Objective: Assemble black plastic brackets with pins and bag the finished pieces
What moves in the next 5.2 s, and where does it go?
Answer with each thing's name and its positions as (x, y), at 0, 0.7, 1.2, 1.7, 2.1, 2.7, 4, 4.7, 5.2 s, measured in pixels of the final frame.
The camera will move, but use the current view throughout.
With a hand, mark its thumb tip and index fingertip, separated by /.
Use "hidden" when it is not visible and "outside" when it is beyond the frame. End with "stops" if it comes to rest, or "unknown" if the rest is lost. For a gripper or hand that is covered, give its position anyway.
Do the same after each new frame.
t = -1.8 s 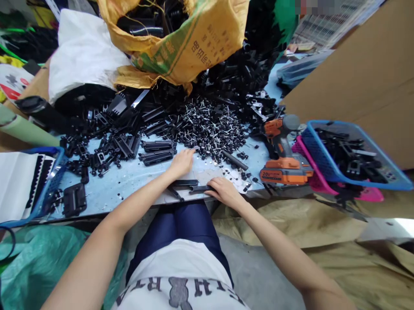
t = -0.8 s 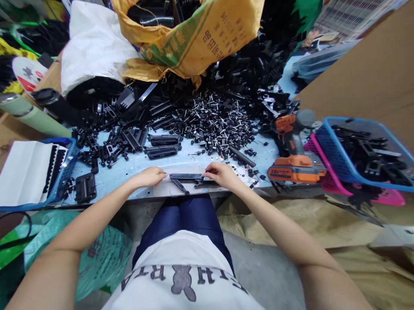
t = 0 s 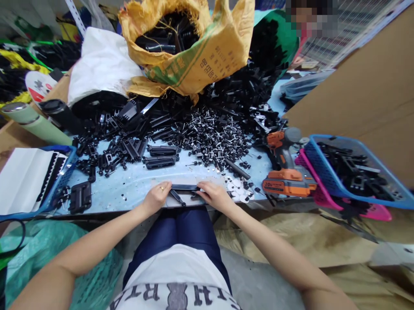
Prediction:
black plastic bracket body: (185, 187) (194, 211) (182, 209) (167, 163) (163, 164) stops
long black plastic strip: (197, 196) (201, 219) hidden hidden hidden hidden hidden hidden hidden
black plastic bracket body: hidden hidden hidden hidden hidden (160, 149) (207, 177) (188, 186) (191, 189)
short black plastic arm: hidden hidden hidden hidden hidden (110, 124) (205, 179) (185, 194) (190, 194)
left hand: (169, 189)/(173, 185) (187, 206)/(179, 206) (173, 219)/(179, 190) (171, 170)/(170, 157) (133, 150)/(129, 143) (119, 134)/(117, 129) (189, 182)/(190, 172) (169, 188)/(162, 181) (167, 195)/(160, 185)
right hand: (199, 193)/(195, 187) (206, 214)/(207, 207) (174, 181)/(170, 175) (166, 126)/(164, 123) (158, 120)/(155, 120) (168, 159)/(167, 155) (193, 184)/(190, 169) (206, 146)/(206, 134) (229, 118)/(228, 114)

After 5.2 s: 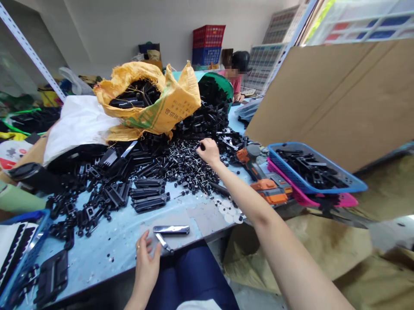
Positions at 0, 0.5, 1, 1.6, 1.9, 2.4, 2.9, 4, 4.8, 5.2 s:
black plastic bracket body: (171, 230) (171, 230) (174, 231) (162, 229) (162, 232) (179, 222) (179, 222) (177, 223) (174, 225) (167, 226)
short black plastic arm: (164, 243) (164, 243) (164, 243) (164, 243) (164, 243) (164, 243) (164, 243) (164, 243) (175, 238) hidden
long black plastic strip: (202, 147) (175, 205) (197, 207) (189, 228) (188, 228) (199, 225) stops
left hand: (159, 240)/(150, 230) (177, 222)/(176, 210) (181, 234)/(183, 226) (189, 239)/(180, 219) (184, 237)/(178, 223) (187, 204)/(185, 198) (165, 210)/(163, 208) (162, 226)/(164, 222) (183, 237)/(179, 232) (170, 235)/(168, 242)
right hand: (199, 149)/(198, 145) (179, 205)/(177, 194) (201, 211)/(202, 207) (191, 234)/(195, 227) (189, 232)/(192, 226) (199, 229)/(201, 220) (198, 187)/(195, 187) (186, 206)/(186, 205) (188, 226)/(181, 217) (163, 234)/(156, 225)

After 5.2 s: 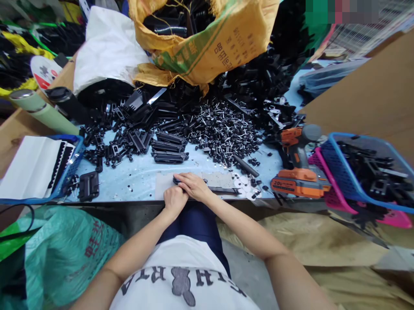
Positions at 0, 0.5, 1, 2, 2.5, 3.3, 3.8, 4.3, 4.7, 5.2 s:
black plastic bracket body: (182, 181) (194, 181) (190, 238) (180, 194) (177, 183) (172, 167) stops
long black plastic strip: (220, 190) (210, 190) (208, 243) (196, 190) hidden hidden hidden hidden hidden hidden
black plastic bracket body: hidden hidden hidden hidden hidden hidden (162, 102) (164, 104) (198, 183) (191, 182)
short black plastic arm: hidden hidden hidden hidden hidden hidden hidden (124, 137) (170, 186) (178, 180)
left hand: (183, 188)/(180, 193) (195, 190)/(194, 180) (179, 228)/(184, 231) (172, 183)/(167, 191) unknown
right hand: (179, 185)/(173, 177) (205, 193)/(213, 183) (218, 222)/(214, 227) (184, 203)/(189, 189) unknown

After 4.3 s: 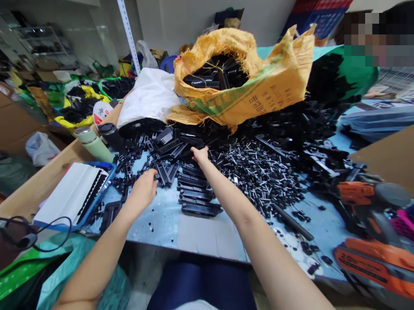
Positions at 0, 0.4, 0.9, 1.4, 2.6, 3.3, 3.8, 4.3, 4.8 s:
black plastic bracket body: (193, 141) (232, 241) (225, 239) (227, 243) (221, 236) (209, 237) (206, 241) (227, 238) (227, 238)
short black plastic arm: (156, 175) (195, 235) (210, 235) (218, 239) (218, 254) stops
long black plastic strip: hidden hidden hidden hidden (284, 143) (239, 256) (238, 260) (257, 255) (257, 255)
left hand: (155, 183)/(158, 176) (192, 239)/(198, 239) (215, 240)/(211, 221) (215, 237)/(219, 222) (211, 237)/(222, 233) (234, 256)/(228, 238) (238, 275)/(223, 247) (231, 186)/(231, 187) (203, 225)/(206, 225)
right hand: (190, 145)/(199, 144) (241, 247)/(242, 239) (226, 240)/(217, 218) (225, 253)/(224, 226) (286, 152)/(290, 149) (242, 267)/(245, 258) (245, 268)/(252, 260) (262, 229)/(261, 221) (257, 208)/(252, 205)

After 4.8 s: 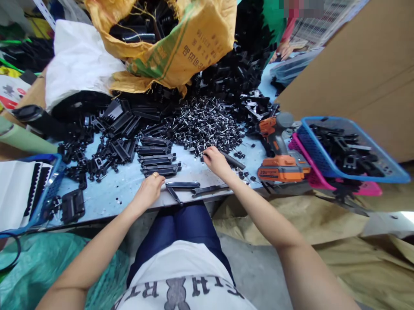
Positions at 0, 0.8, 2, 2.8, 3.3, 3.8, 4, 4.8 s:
black plastic bracket body: (182, 185) (184, 186) (170, 187) (155, 198) (158, 197) (163, 193) (179, 189) (180, 194)
long black plastic strip: (210, 189) (210, 189) (210, 189) (210, 189) (210, 189) (210, 189) (193, 194) (195, 196)
left hand: (162, 182)/(165, 182) (170, 188)/(173, 179) unknown
right hand: (204, 157)/(201, 156) (199, 187)/(197, 186) (184, 190)/(183, 184) (159, 202)/(150, 191) (157, 196)/(149, 191) (166, 200)/(159, 187) (186, 200)/(180, 185) (193, 203)/(201, 190)

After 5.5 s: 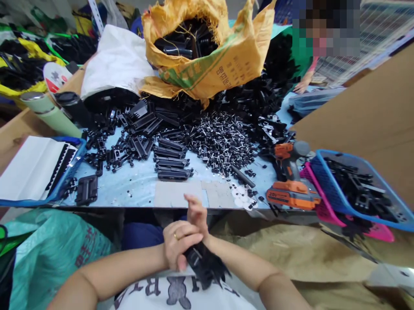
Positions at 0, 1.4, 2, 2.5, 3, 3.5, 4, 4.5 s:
orange and grey cordless drill: (291, 171) (291, 170) (246, 147) (206, 127) (192, 124) (188, 135) (191, 147) (184, 158)
black plastic bracket body: (204, 261) (169, 192) (169, 192) (169, 192) hidden hidden hidden hidden
left hand: (181, 269)/(202, 241) (192, 162)/(183, 151) (195, 167)/(184, 152) (197, 168)/(187, 154) (198, 170)/(186, 154) (197, 173)/(185, 157) (194, 186)/(186, 167) (193, 186)/(185, 167)
right hand: (195, 220)/(179, 207) (275, 159)/(282, 164) unknown

